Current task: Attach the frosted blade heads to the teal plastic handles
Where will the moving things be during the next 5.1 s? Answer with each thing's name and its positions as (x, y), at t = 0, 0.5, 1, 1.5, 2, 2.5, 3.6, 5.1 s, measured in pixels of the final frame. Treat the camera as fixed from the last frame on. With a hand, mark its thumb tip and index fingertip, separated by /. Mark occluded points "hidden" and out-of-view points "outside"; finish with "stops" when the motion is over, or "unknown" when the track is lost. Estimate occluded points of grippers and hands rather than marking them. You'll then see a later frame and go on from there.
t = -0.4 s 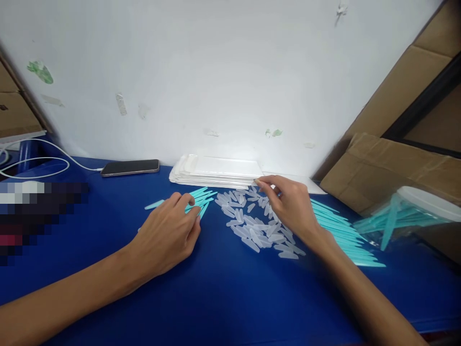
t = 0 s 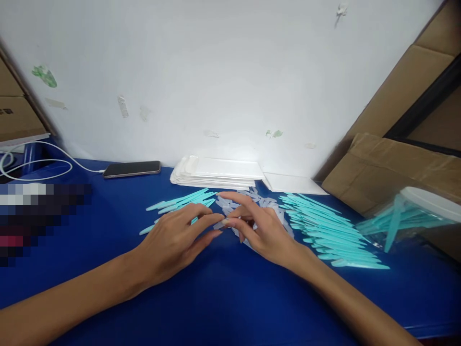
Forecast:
teal plastic handle: hidden hidden hidden hidden (304, 180) (230, 212) (223, 217) (215, 221)
frosted blade head: (222, 224) (224, 225) (213, 229) (210, 226) (218, 221) (215, 211) (214, 218) hidden
left hand: (214, 231)/(223, 218) (211, 229)/(223, 219) (211, 234)/(221, 229) (210, 231)/(217, 226) (211, 227)/(223, 215) (207, 219)/(218, 208) (208, 222)/(221, 213) (207, 230)/(201, 238)
right hand: (230, 221)/(219, 195) (290, 192)/(288, 193) (302, 210)/(303, 211) (302, 201)/(304, 203) (299, 175)/(296, 178) (238, 217)/(222, 204) (233, 223)/(222, 215) (290, 181)/(288, 181)

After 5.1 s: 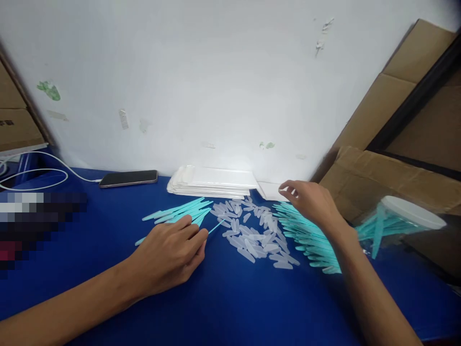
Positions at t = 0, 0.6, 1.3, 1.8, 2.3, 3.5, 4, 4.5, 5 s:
teal plastic handle: (210, 231) (200, 220) hidden hidden hidden hidden hidden hidden hidden
teal plastic handle: hidden hidden (293, 187) (244, 205) (228, 215) (223, 224) (209, 215) (197, 228) hidden
frosted blade head: (225, 224) (225, 224) (226, 224) (214, 243) (205, 218) (209, 226) hidden hidden hidden
left hand: (202, 239)/(197, 247) (193, 241)/(199, 239) (203, 245)/(228, 227) (202, 241)/(217, 243) (206, 216)/(210, 207) (205, 233)/(219, 220) (199, 224)/(195, 230) (187, 225)/(179, 236) (212, 263)/(227, 239)
right hand: (282, 191)/(281, 191) (290, 210)/(291, 209) (287, 187)/(283, 184) (246, 208)/(238, 201) (235, 220)/(223, 211) (228, 230)/(221, 217) (237, 210)/(234, 196) (231, 224)/(221, 218) (277, 200)/(276, 197)

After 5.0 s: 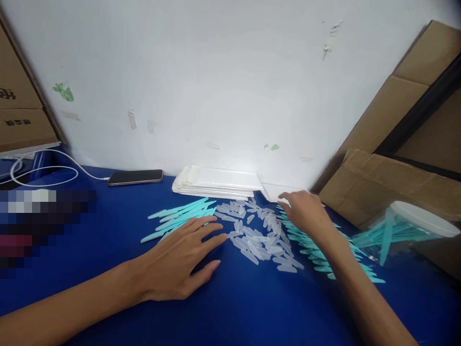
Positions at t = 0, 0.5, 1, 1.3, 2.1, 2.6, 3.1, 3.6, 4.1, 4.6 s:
teal plastic handle: hidden hidden (289, 205) (279, 187) (227, 235) (216, 224) (212, 224) (211, 222) (208, 231) (211, 225)
left hand: (216, 263)/(231, 240) (215, 265)/(230, 233) (217, 262)/(233, 238) (214, 249)/(234, 227) (209, 236)/(229, 220) (209, 227)/(214, 220) (209, 227)/(212, 224) (208, 225)/(213, 222) (215, 235)/(208, 233) (210, 227)/(212, 226)
right hand: (281, 202)/(280, 199) (289, 210)/(288, 209) (286, 197)/(284, 200) (279, 188)/(273, 183) (237, 250)/(236, 249) (230, 226)/(220, 212) (226, 232)/(219, 211) (237, 225)/(224, 220) (259, 221)/(226, 208) (242, 218)/(228, 205)

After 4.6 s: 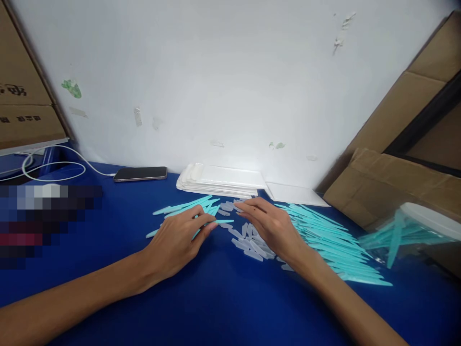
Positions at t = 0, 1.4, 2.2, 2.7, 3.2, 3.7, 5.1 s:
frosted blade head: (238, 210) (234, 210) (231, 218) (231, 217) hidden hidden hidden
right hand: (247, 216)/(233, 203) (253, 218)/(230, 207) (249, 222)/(227, 219) (245, 223)/(225, 214) (239, 225)/(227, 218) (239, 225)/(229, 219) (238, 229)/(227, 224)

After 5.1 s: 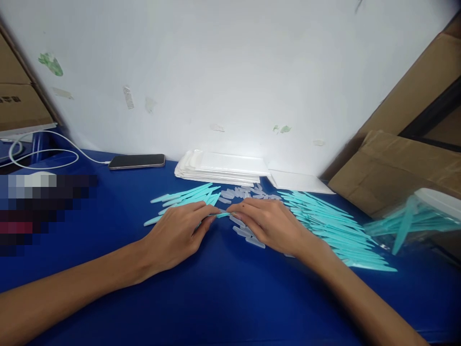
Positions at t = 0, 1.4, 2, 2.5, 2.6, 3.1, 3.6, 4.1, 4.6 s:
right hand: (239, 217)/(227, 212) (238, 220)/(227, 211) (239, 220)/(227, 213) (238, 222)/(229, 216) (237, 223)/(230, 217) (237, 224)/(234, 222) (238, 226)/(233, 223) (238, 223)/(231, 218) (236, 225)/(229, 217)

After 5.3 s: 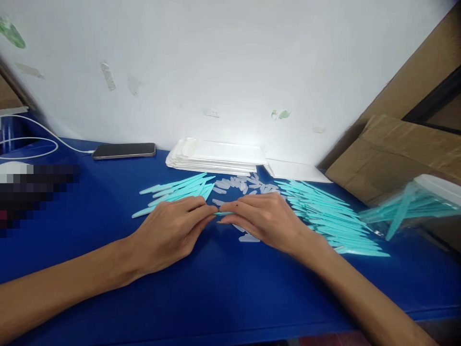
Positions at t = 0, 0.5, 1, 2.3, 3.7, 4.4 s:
teal plastic handle: (221, 213) (232, 202) (226, 209) (221, 195) stops
left hand: (210, 216)/(219, 213) (198, 209)/(225, 199) (197, 214)/(221, 207) (204, 203)/(215, 193) (199, 206)/(214, 199) (197, 202)/(209, 202)
right hand: (225, 221)/(220, 209) (232, 208)/(220, 187) (227, 217)/(222, 212) (236, 201)/(228, 191) (238, 199)/(237, 201) (239, 193)/(243, 209)

